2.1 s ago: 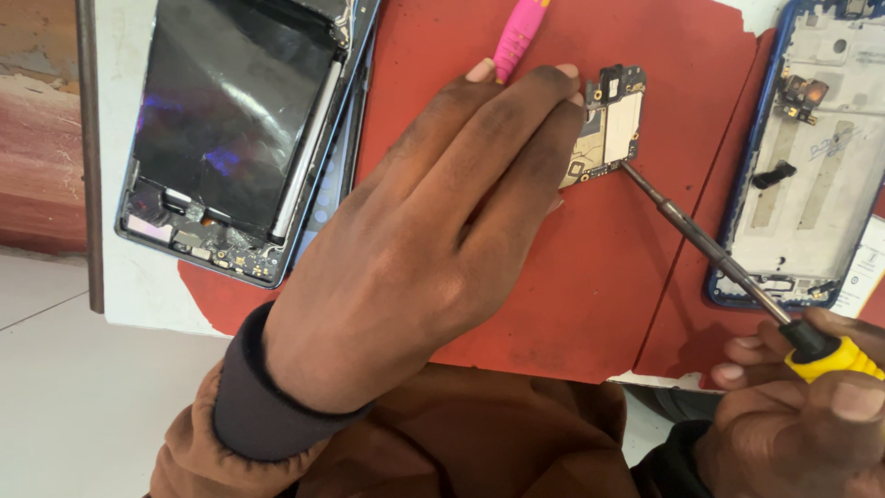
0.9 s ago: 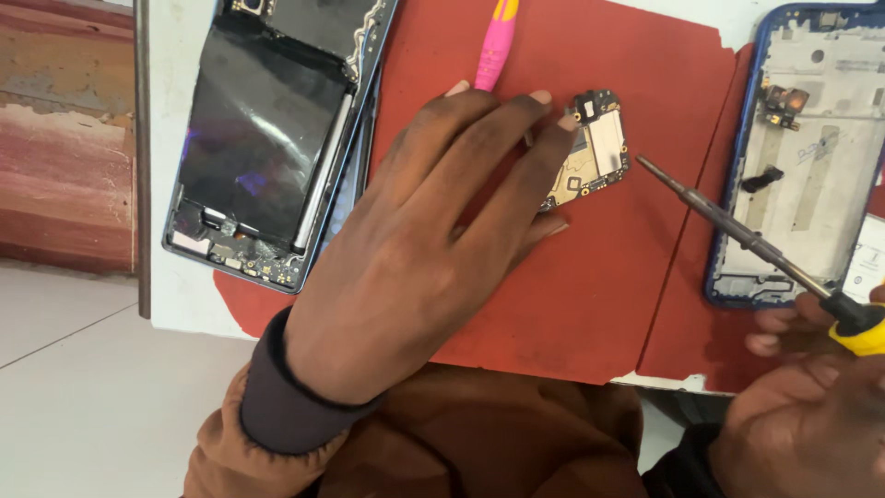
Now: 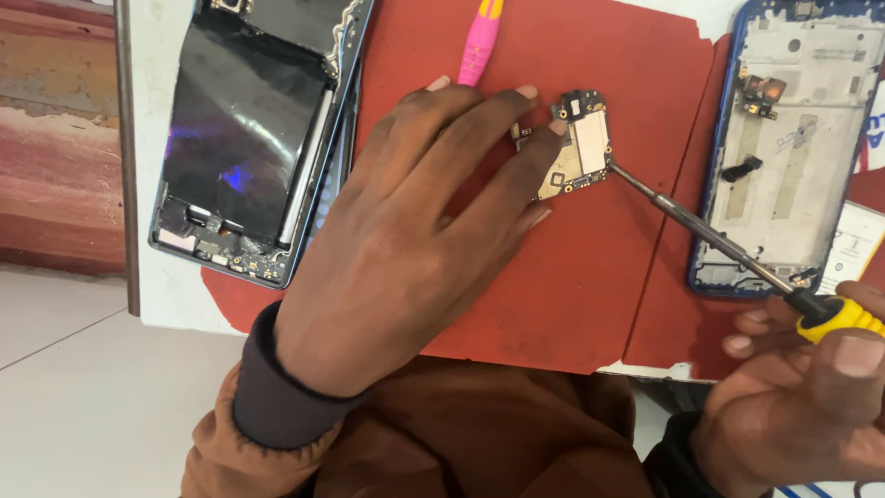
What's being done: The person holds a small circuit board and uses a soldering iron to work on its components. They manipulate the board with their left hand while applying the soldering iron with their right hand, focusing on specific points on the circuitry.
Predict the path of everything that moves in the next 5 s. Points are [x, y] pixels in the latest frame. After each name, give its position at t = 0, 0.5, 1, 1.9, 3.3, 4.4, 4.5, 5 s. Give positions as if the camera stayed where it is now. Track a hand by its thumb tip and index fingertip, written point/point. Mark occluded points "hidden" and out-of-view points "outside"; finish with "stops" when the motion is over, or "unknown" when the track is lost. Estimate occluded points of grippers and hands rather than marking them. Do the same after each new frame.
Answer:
yellow-handled soldering iron: [809, 304] [833, 300] [818, 330] [790, 346] [778, 361] [763, 365] stops
pink and yellow toothbrush: [484, 30] [492, 32] [510, 36] [509, 53] stops
left hand: [535, 216]/[549, 141] [528, 217]/[554, 145] [522, 211]/[548, 147] stops
right hand: [839, 351]/[821, 314] [850, 359]/[808, 331] [851, 383]/[812, 329] [787, 394]/[793, 348] [764, 382]/[772, 395] [756, 382]/[741, 404] [760, 383]/[770, 394] [754, 394]/[810, 384]

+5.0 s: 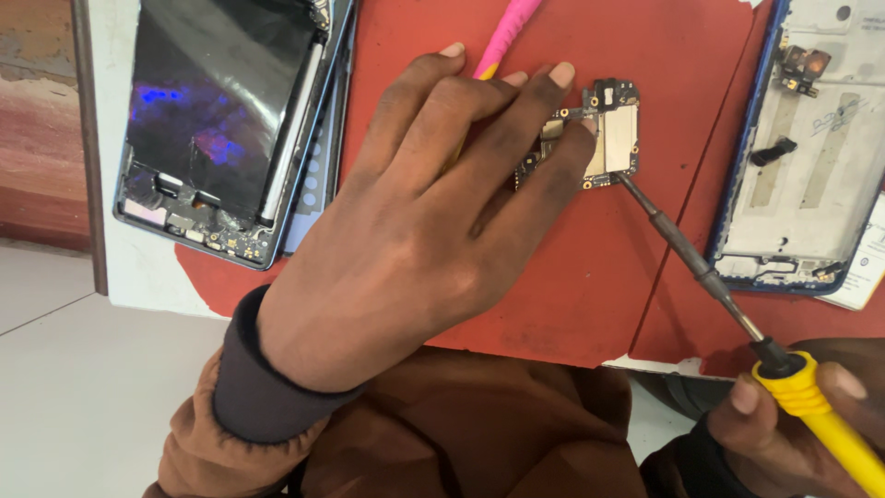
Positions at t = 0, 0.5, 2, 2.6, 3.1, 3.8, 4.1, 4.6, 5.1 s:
yellow-handled soldering iron: [773, 358] [777, 355] [783, 349] [877, 357] [879, 310] [873, 315] [874, 309] [862, 313] [854, 316]
left hand: [529, 188]/[566, 122] [528, 182]/[564, 122] [521, 185]/[550, 132] [523, 177]/[578, 93] [528, 182]/[567, 104] [536, 178]/[574, 110] [535, 182]/[570, 110] stops
right hand: [765, 387]/[825, 378] [768, 394]/[821, 388] [792, 359]/[790, 375] [860, 375]/[832, 362] outside/[845, 345] outside/[843, 366] [880, 359]/[835, 356] [876, 352]/[814, 359] outside/[810, 362]

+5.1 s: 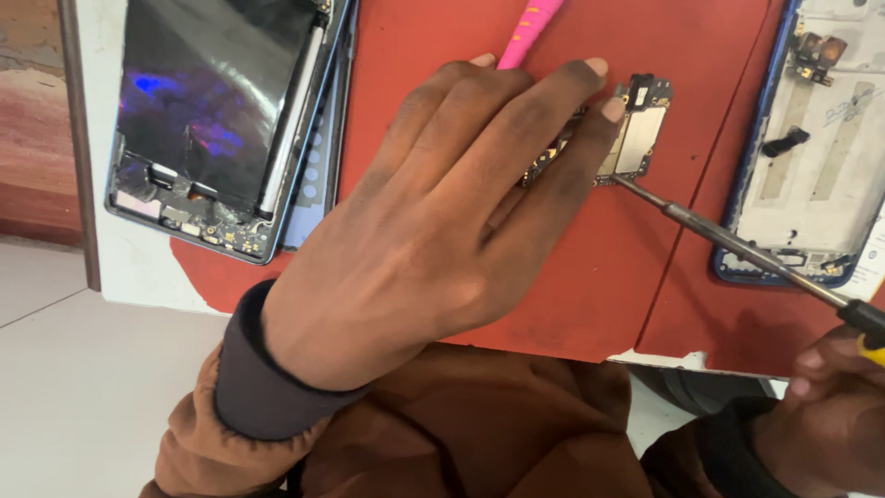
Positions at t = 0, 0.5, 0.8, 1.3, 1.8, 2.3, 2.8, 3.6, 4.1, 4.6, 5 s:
yellow-handled soldering iron: [860, 317] [863, 315] [864, 317] [857, 311] [860, 311] [857, 312] [841, 305] [833, 315] [823, 324] [812, 329] [822, 331]
small circuit board: [606, 138] [609, 137] [610, 139] [602, 142] [615, 140] [616, 141] [604, 148] [600, 162] stops
left hand: [542, 176]/[580, 102] [542, 176]/[581, 102] [538, 178]/[581, 103] [537, 176]/[578, 105] [539, 189]/[591, 109] [530, 186]/[585, 112] [533, 202]/[592, 110] [540, 235]/[585, 147] [540, 235]/[588, 142] [538, 228]/[587, 139] [538, 224]/[586, 137]
right hand: outside/[815, 362] [874, 354]/[809, 363] [876, 350]/[807, 363] outside/[816, 338] [883, 348]/[850, 328] [865, 338]/[840, 321] outside/[851, 297] outside/[854, 323] [868, 371]/[863, 335] [846, 368]/[864, 338] [856, 363]/[871, 341]

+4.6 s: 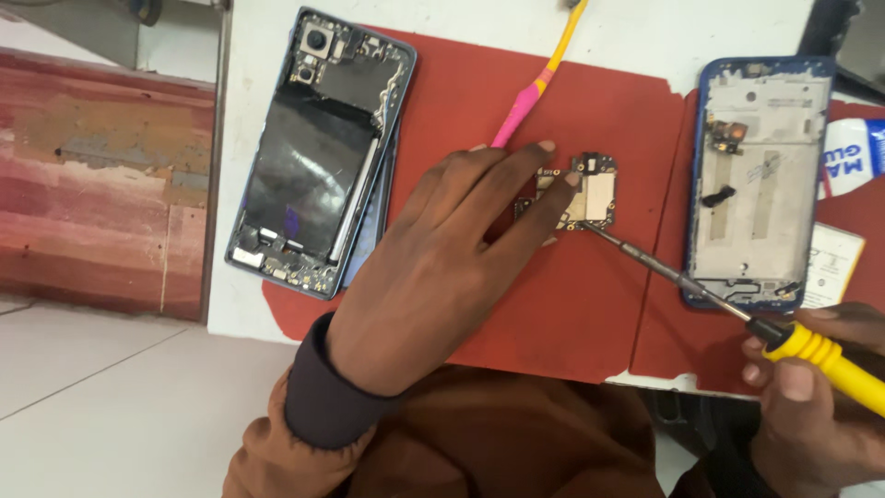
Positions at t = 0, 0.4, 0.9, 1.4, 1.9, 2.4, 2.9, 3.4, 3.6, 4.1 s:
yellow-handled soldering iron: [766, 331] [774, 331] [761, 334] [770, 338] [763, 346] [765, 342] [729, 330] [712, 337] stops
small circuit board: [571, 198] [571, 195] [569, 194] [571, 194] [572, 194] [556, 192] [546, 210] stops
pink and yellow toothbrush: [528, 97] [528, 97] [528, 97] [528, 97] [528, 97] [528, 97] [528, 97] [548, 98] stops
left hand: [534, 240]/[560, 180] [534, 238]/[559, 179] [534, 235]/[559, 177] [526, 235]/[561, 176] [529, 235]/[561, 176] [570, 270]/[569, 167] [585, 276]/[572, 164] [584, 273]/[564, 168] [583, 273]/[563, 168] [582, 278]/[553, 189]
right hand: [794, 357]/[809, 337] [802, 354]/[813, 338] [794, 355]/[807, 337] [802, 355]/[813, 337] [781, 365]/[804, 343] [792, 362]/[812, 342] [749, 344]/[773, 321] [717, 353]/[751, 322] [718, 349]/[748, 324] [711, 348]/[747, 320]

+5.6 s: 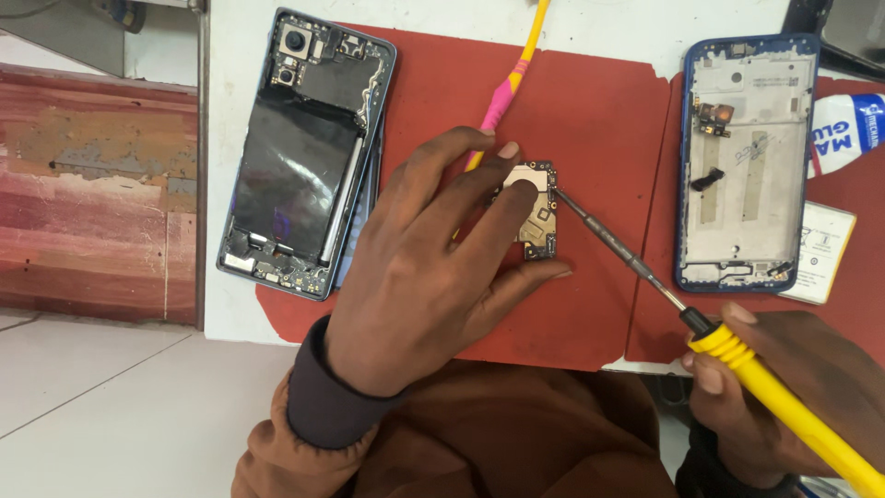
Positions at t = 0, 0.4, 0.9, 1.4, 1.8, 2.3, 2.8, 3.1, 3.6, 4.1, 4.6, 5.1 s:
yellow-handled soldering iron: [697, 322] [695, 323] [693, 325] [694, 333] [691, 329] [691, 330] [694, 333] [692, 332] [689, 332] [686, 336] stops
left hand: [559, 271]/[524, 191] [559, 273]/[522, 193] [559, 274]/[519, 194] [557, 271]/[520, 191] [557, 270]/[526, 204] [555, 274]/[523, 223] [554, 275]/[513, 232] stops
right hand: [696, 342]/[734, 311] [697, 348]/[735, 314] [701, 346]/[738, 320] [698, 361]/[735, 329] [700, 354]/[734, 329] [700, 357]/[738, 334] [696, 364]/[734, 349] [701, 359]/[730, 334] [703, 356]/[732, 332] [690, 360]/[721, 333] [690, 358]/[720, 328] [682, 364]/[712, 333]

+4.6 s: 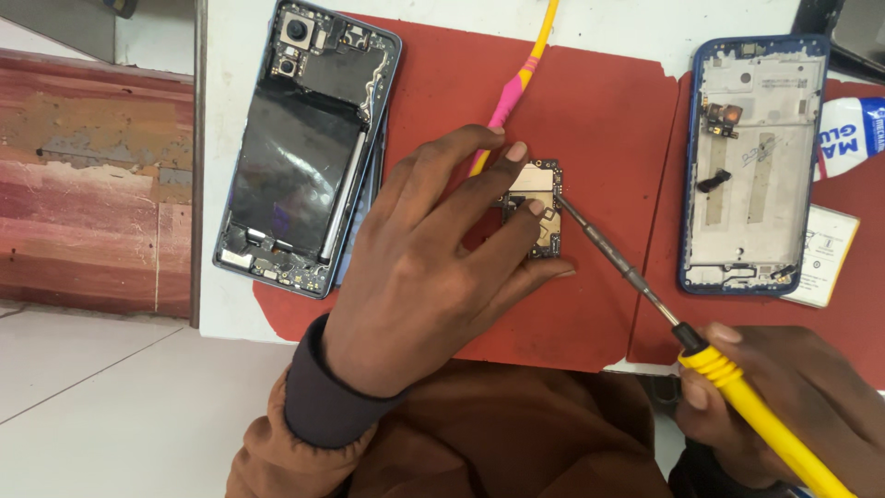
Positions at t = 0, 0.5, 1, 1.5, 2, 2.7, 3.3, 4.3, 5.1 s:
right hand: [693, 360]/[724, 330] [685, 365]/[716, 335] [684, 366]/[713, 334] [684, 364]/[716, 334] [685, 365]/[718, 334] [688, 367]/[714, 338] [696, 369]/[723, 345] [692, 371]/[721, 345] [686, 379]/[719, 352]

